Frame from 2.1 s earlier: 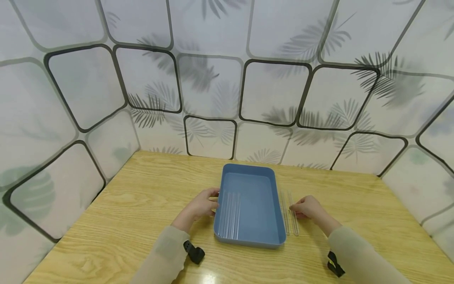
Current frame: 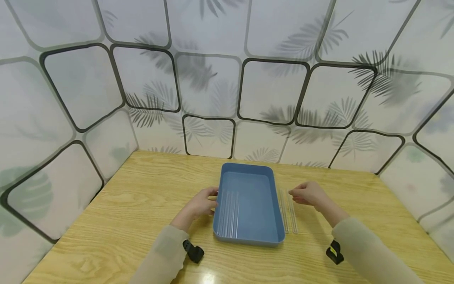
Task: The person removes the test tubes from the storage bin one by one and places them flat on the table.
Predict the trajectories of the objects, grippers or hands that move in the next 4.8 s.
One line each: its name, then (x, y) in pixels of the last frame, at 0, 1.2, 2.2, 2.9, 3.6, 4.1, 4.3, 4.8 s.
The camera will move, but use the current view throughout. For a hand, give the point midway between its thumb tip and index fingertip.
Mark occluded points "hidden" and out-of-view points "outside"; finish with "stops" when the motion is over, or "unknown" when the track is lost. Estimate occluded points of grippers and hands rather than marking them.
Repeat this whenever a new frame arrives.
right hand: (289, 193) (271, 189) (258, 200) (253, 204) (244, 207) (241, 209) (240, 210) (236, 211)

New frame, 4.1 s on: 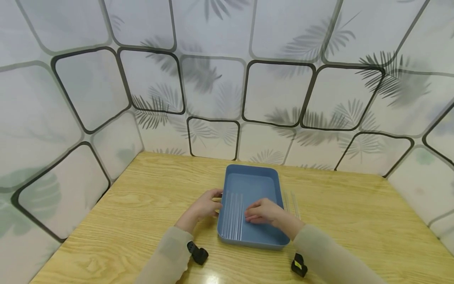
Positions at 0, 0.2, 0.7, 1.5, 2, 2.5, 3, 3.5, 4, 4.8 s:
clear glass test tube: (240, 217) (240, 217) (240, 217) (240, 217) (239, 217) (239, 216) (239, 216) (240, 215) (241, 210) (244, 204)
right hand: (246, 211) (244, 212) (241, 214) (238, 214) (238, 214) (238, 215) (238, 215) (238, 214) (240, 208) (245, 200)

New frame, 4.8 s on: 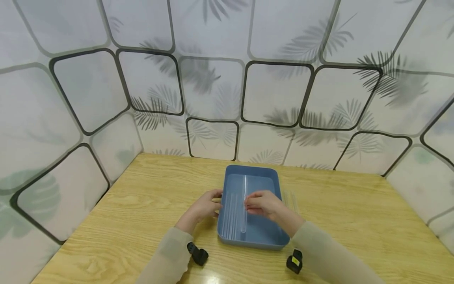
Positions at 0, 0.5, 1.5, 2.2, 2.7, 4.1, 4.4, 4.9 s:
clear glass test tube: (244, 204) (257, 203) (281, 203) (292, 206) (299, 208) (307, 214) stops
right hand: (244, 200) (256, 200) (281, 200) (291, 203) (297, 205) (304, 211) stops

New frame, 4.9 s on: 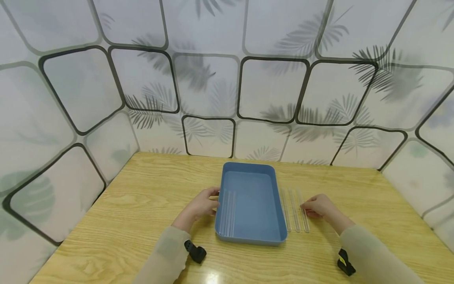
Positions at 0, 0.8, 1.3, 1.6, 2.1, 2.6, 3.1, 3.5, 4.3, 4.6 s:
right hand: (301, 208) (300, 206) (302, 207) (302, 207) (303, 204) (298, 196) (293, 191) (285, 191) (267, 193) (263, 197)

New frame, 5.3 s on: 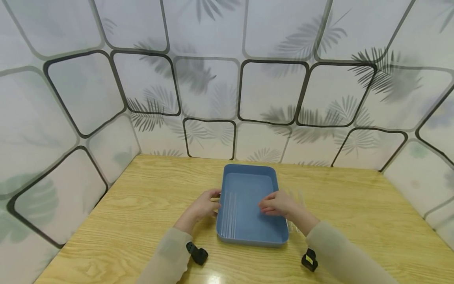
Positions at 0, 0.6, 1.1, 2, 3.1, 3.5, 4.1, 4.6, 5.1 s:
right hand: (259, 204) (250, 209) (245, 210) (235, 213) stops

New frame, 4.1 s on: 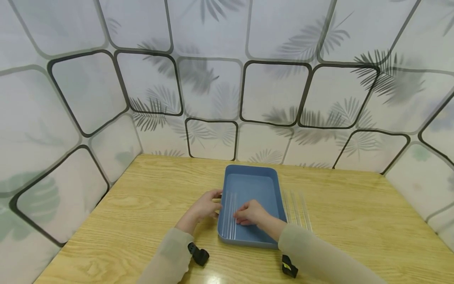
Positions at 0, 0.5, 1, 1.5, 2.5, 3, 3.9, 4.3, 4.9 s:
clear glass test tube: (234, 216) (234, 216) (234, 216) (235, 213) (249, 209) (261, 206) (279, 204) (286, 204) (294, 207)
right hand: (234, 216) (233, 215) (234, 215) (235, 211) (248, 204) (261, 202) (277, 201) (284, 201) (292, 203)

